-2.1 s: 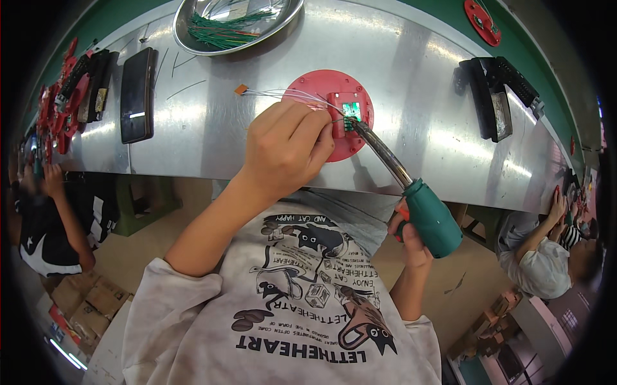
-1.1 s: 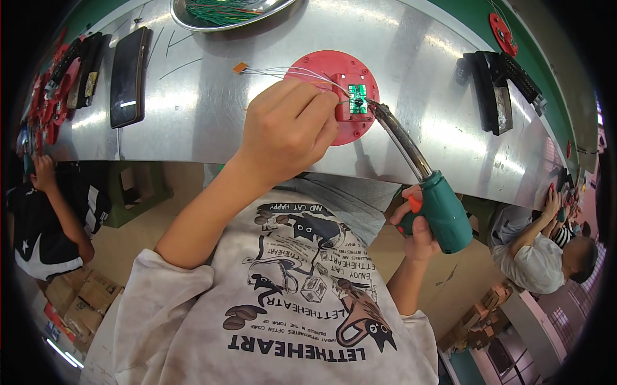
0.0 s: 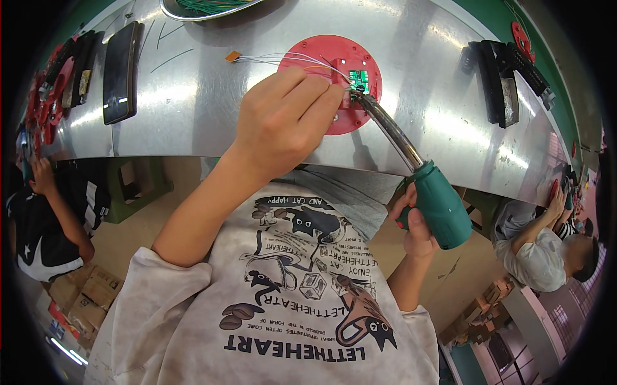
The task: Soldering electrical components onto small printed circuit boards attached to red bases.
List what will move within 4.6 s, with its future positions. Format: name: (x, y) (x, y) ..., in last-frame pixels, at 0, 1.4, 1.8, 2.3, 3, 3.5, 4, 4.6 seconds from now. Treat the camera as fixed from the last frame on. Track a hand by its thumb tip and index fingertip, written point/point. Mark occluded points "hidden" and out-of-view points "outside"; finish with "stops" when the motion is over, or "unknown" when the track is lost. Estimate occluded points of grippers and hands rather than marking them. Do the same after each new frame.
green soldering gun: (435, 193) (495, 171) (500, 165) (506, 159) (497, 156) (502, 159) stops
red round base with circuit board: (330, 85) (355, 83) hidden hidden hidden hidden hidden hidden
red round base with circuit board: hidden hidden hidden (46, 79) hidden (283, 65) (302, 82) (302, 82)
left hand: (324, 104)/(335, 88) (369, 105)/(382, 65) unknown
right hand: (405, 213)/(414, 178) (488, 168)/(469, 145) (496, 164)/(478, 143) (501, 156)/(476, 139) (490, 154)/(472, 138) (495, 154)/(477, 136) (493, 160)/(474, 141) (493, 164)/(474, 145)

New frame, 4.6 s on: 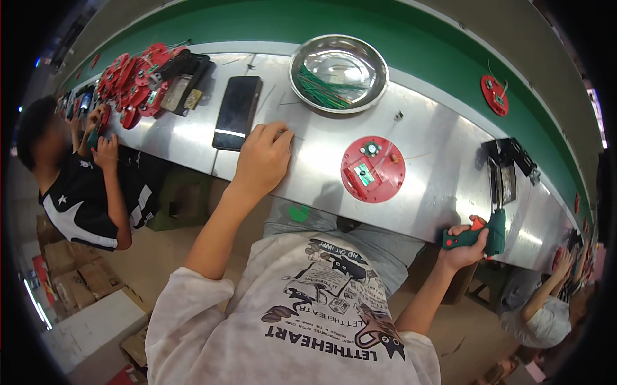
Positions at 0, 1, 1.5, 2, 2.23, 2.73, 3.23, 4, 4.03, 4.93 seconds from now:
green soldering gun: (495, 230) (496, 225) (493, 228) (493, 228) (493, 228) (488, 229) (430, 262) (431, 261) stops
red round base with circuit board: (373, 168) (373, 168) (373, 168) (372, 184) (368, 164) (382, 169) stops
left hand: (287, 145)/(292, 137) (328, 173)/(336, 167) (345, 158)/(346, 152) (348, 196)/(365, 171) (366, 199)/(361, 171) (382, 195)/(381, 173) (378, 177)/(383, 172) (382, 180)/(386, 177) stops
right hand: (489, 231)/(477, 219) (486, 226)/(475, 214) (482, 228)/(473, 216) (483, 229)/(474, 215) (483, 230)/(474, 216) (477, 233)/(471, 216) (408, 270)/(417, 252) (411, 271)/(412, 256) stops

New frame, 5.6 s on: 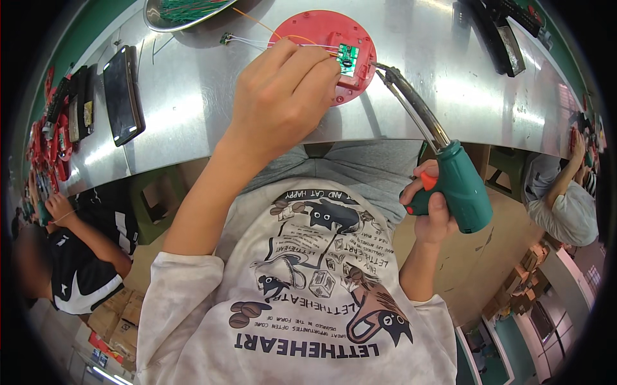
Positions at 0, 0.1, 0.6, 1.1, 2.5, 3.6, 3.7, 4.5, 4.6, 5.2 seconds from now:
green soldering gun: (459, 175) (458, 174) (470, 176) (470, 171) (461, 167) (435, 166) (435, 165) (432, 160) (436, 158) (440, 160)
red round base with circuit board: (323, 58) (324, 57) (325, 55) (325, 53) (329, 31) stops
left hand: (325, 78)/(330, 68) (327, 76)/(330, 68) (344, 105)/(352, 91) (344, 85)/(357, 75) (337, 57)/(341, 49) (335, 52)/(334, 49) (335, 52)/(334, 49) (338, 54)/(335, 50) stops
right hand: (435, 197)/(427, 163) (435, 196)/(427, 163) (449, 194)/(440, 162) (450, 186)/(440, 158) (438, 183)/(435, 151) (403, 180)/(411, 159) (403, 180)/(410, 159) (405, 180)/(404, 161) (408, 178)/(406, 159) (415, 179)/(413, 147)

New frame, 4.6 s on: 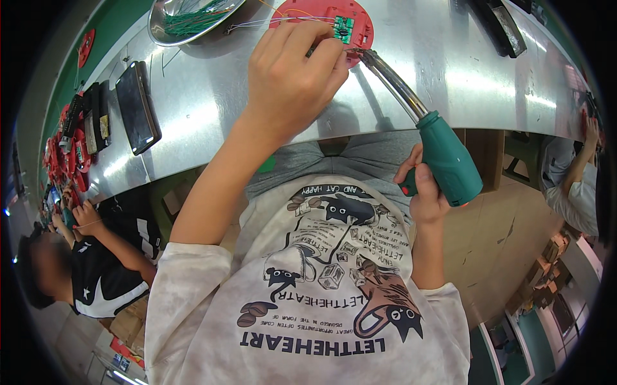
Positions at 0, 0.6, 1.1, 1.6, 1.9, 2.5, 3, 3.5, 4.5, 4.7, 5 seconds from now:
green soldering gun: (443, 146) (447, 148) (451, 148) (471, 144) (508, 136) (513, 108) stops
red round base with circuit board: (322, 32) (322, 32) (321, 32) (322, 30) (309, 25) (310, 35) (280, 32) (305, 44) (301, 47) (299, 45) (303, 49)
left hand: (337, 54)/(332, 51) (337, 55)/(332, 54) (336, 54)/(330, 54) (332, 60)/(331, 49) (265, 72)/(239, 45) (348, 77)/(309, 22) (264, 78)/(250, 30) (286, 80)/(270, 25) (278, 82)/(269, 37) (298, 77)/(269, 23) (310, 84)/(273, 40)
right hand: (417, 168)/(414, 150) (424, 169)/(420, 137) (427, 167)/(424, 138) (450, 159)/(446, 132) (489, 144)/(476, 120) (505, 110)/(480, 95) (503, 112)/(479, 94) (504, 114)/(481, 96) (501, 112)/(481, 95) stops

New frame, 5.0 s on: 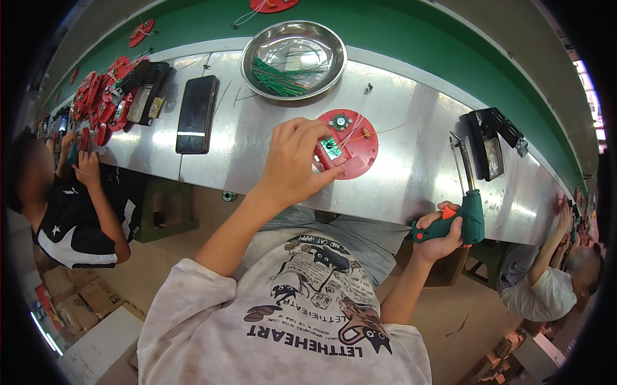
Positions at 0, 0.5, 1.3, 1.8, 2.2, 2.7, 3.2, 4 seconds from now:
green soldering gun: (471, 215) (470, 217) (469, 215) (470, 214) (470, 213) (459, 217) (419, 206) (437, 200)
red round base with circuit board: (344, 144) (350, 161) (347, 152) (337, 148) stops
left hand: (338, 169)/(329, 131) (331, 167)/(339, 149) (352, 153)/(360, 125) (335, 142)/(349, 127) (311, 64)/(308, 60) (318, 94)/(318, 89) (332, 152)/(331, 153) (335, 152)/(331, 155)
right hand: (461, 218)/(450, 205) (461, 220)/(450, 206) (459, 218)/(450, 204) (461, 219)/(448, 205) (460, 217)/(449, 205) (448, 226)/(442, 205) (399, 225)/(400, 206) (422, 219)/(416, 197)

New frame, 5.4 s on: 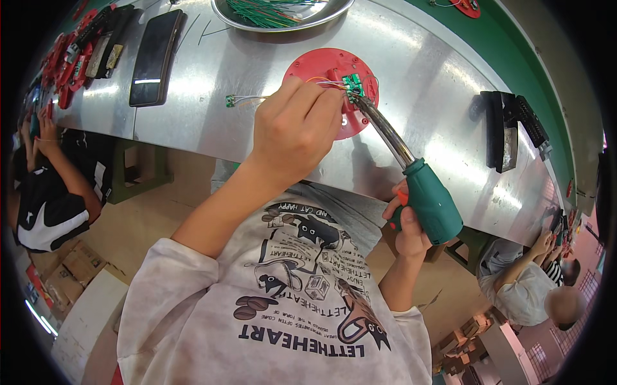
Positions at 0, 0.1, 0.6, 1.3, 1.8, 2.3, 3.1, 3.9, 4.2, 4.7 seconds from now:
green soldering gun: (426, 191) (426, 190) (431, 185) (454, 194) (485, 235) (482, 237) (490, 229) (432, 180) (436, 178) (449, 183)
red round base with circuit board: (331, 93) (331, 93) (331, 93) (331, 90) (446, 5) outside outside hidden hidden hidden
red round base with circuit board: (467, 7) (467, 7) (467, 7) (467, 7) (467, 7) (515, 58) (343, 89) stops
left hand: (332, 105)/(336, 97) (334, 106)/(337, 98) (331, 106)/(335, 97) (333, 104)/(340, 92) (454, 25)/(451, 4) (487, 53)/(476, 33) (322, 3)/(317, 1) (341, 95)/(346, 90) stops
right hand: (405, 210)/(404, 179) (404, 211)/(403, 180) (410, 208)/(406, 182) (435, 210)/(429, 182) (475, 239)/(471, 214) (473, 232)/(469, 207) (485, 226)/(477, 200) (409, 200)/(412, 171) (411, 200)/(415, 170) (427, 201)/(428, 167)

